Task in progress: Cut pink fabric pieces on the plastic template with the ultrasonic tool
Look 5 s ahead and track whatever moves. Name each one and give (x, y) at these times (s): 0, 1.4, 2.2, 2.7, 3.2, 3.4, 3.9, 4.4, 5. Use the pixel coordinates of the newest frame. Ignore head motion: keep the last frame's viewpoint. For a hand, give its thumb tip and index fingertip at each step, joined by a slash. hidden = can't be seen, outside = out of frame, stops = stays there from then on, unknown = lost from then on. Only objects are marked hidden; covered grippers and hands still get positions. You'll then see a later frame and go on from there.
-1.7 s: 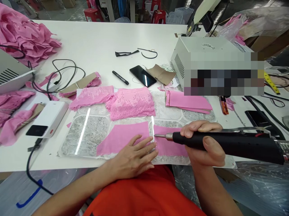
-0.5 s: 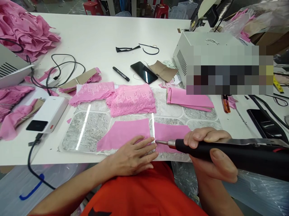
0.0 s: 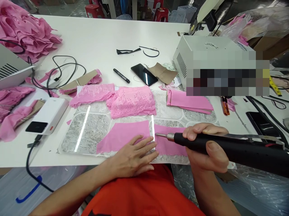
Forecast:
black handheld ultrasonic tool: (230, 148) (239, 143) (260, 149) (258, 148) (283, 156) (281, 155) outside outside outside
left hand: (153, 167)/(158, 154) (154, 144)/(158, 133) (153, 143)/(158, 132) (152, 144)/(159, 132) (154, 142)/(159, 132) (154, 142)/(159, 132) (151, 143)/(160, 131) stops
right hand: (209, 143)/(206, 134) (223, 131)/(221, 127) (245, 138)/(242, 131) (242, 135)/(243, 130) (266, 141)/(265, 135) (262, 140)/(262, 133) (285, 150)/(282, 141) (277, 150)/(276, 142) outside

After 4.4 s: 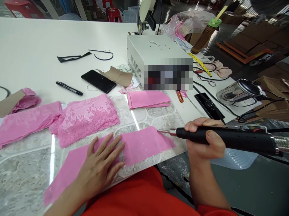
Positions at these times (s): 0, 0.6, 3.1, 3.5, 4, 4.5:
black handheld ultrasonic tool: (224, 137) (242, 145) (185, 158) stops
pink lined lace panel: (144, 145) (144, 145) (128, 152) (95, 167) (90, 173) (89, 174)
left hand: (120, 160)/(126, 143) (119, 159)/(126, 143) (114, 139)/(116, 140) (54, 190)/(52, 188) (40, 211)/(53, 191) outside/(50, 206)
right hand: (207, 133)/(205, 126) (224, 140)/(221, 133) (178, 164)/(179, 154) (123, 171)/(119, 166) (114, 176)/(108, 175) (112, 179)/(108, 176)

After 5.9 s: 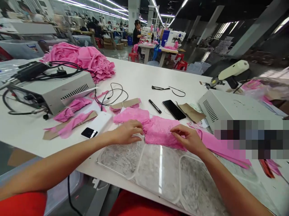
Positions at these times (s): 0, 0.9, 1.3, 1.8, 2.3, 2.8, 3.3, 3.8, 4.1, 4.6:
sheer pink lace piece: hidden (169, 124) (173, 129) (210, 166) (201, 180) (199, 174) stops
sheer pink lace piece: hidden hidden hidden hidden (169, 131) (167, 132) (166, 143) (161, 150) (158, 164) (162, 167)
left hand: (142, 138)/(142, 135) (157, 140)/(154, 134) (184, 142)/(171, 139) (192, 169)/(191, 168) (156, 145)/(157, 142) (153, 137)/(153, 140) (151, 148)/(151, 152) (149, 160)/(146, 165) (142, 144)/(142, 147) (140, 120)/(140, 123)
right hand: (173, 132)/(171, 132) (160, 134)/(157, 134) (185, 131)/(184, 129) (251, 179)/(250, 185) (212, 168)/(206, 166) (182, 144)/(179, 145) (182, 156)/(180, 159) (172, 164)/(169, 165) (172, 171)/(169, 174) (156, 121)/(152, 122)

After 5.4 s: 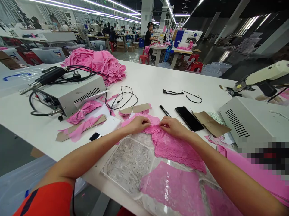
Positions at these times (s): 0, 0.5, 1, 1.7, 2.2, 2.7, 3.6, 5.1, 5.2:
left hand: (150, 125)/(148, 128) (148, 124)/(148, 127) (148, 124)/(148, 127) (148, 120)/(142, 121) (149, 118)/(141, 118) unknown

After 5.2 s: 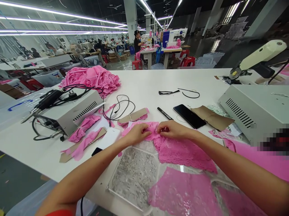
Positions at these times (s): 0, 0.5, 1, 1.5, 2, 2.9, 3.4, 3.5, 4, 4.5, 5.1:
left hand: (150, 132)/(145, 135) (149, 130)/(144, 133) (153, 130)/(144, 132) (148, 122)/(145, 125) (148, 123)/(145, 126) (149, 125)/(143, 126) (141, 119)/(142, 118) (140, 119)/(141, 117) (144, 121)/(143, 121) (141, 118)/(140, 119) (141, 118)/(140, 120)
right hand: (162, 134)/(157, 135) (159, 131)/(157, 133) (158, 125)/(156, 127) (159, 134)/(157, 136) (161, 134)/(159, 136) (153, 119)/(151, 121) (156, 126)/(151, 126) (154, 124)/(149, 123) (153, 127)/(151, 125) (153, 131)/(155, 131) (159, 126)/(162, 131)

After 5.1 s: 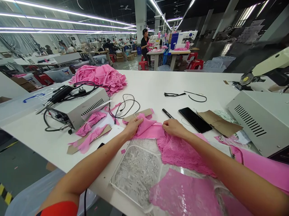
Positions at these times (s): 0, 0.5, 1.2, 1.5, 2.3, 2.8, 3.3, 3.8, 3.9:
small stack of pink lined lace panels: (147, 128) (148, 128) (148, 127) (148, 127) (147, 125) (148, 123) (145, 124) (151, 129) (153, 130)
left hand: (146, 117)/(145, 120) (152, 123)/(149, 124) (147, 120)/(145, 119) (148, 121)/(146, 120) (149, 122)/(147, 122) (152, 127)/(149, 122) (145, 120)/(146, 118) (156, 142)/(158, 135) (158, 143)/(158, 136)
right hand: (164, 127)/(166, 132) (154, 120)/(154, 122) (165, 132)/(162, 132) (160, 141)/(158, 135) (158, 125)/(153, 127) (154, 120)/(150, 121) (163, 131)/(158, 132) (168, 128)/(164, 130) (176, 127)/(169, 127)

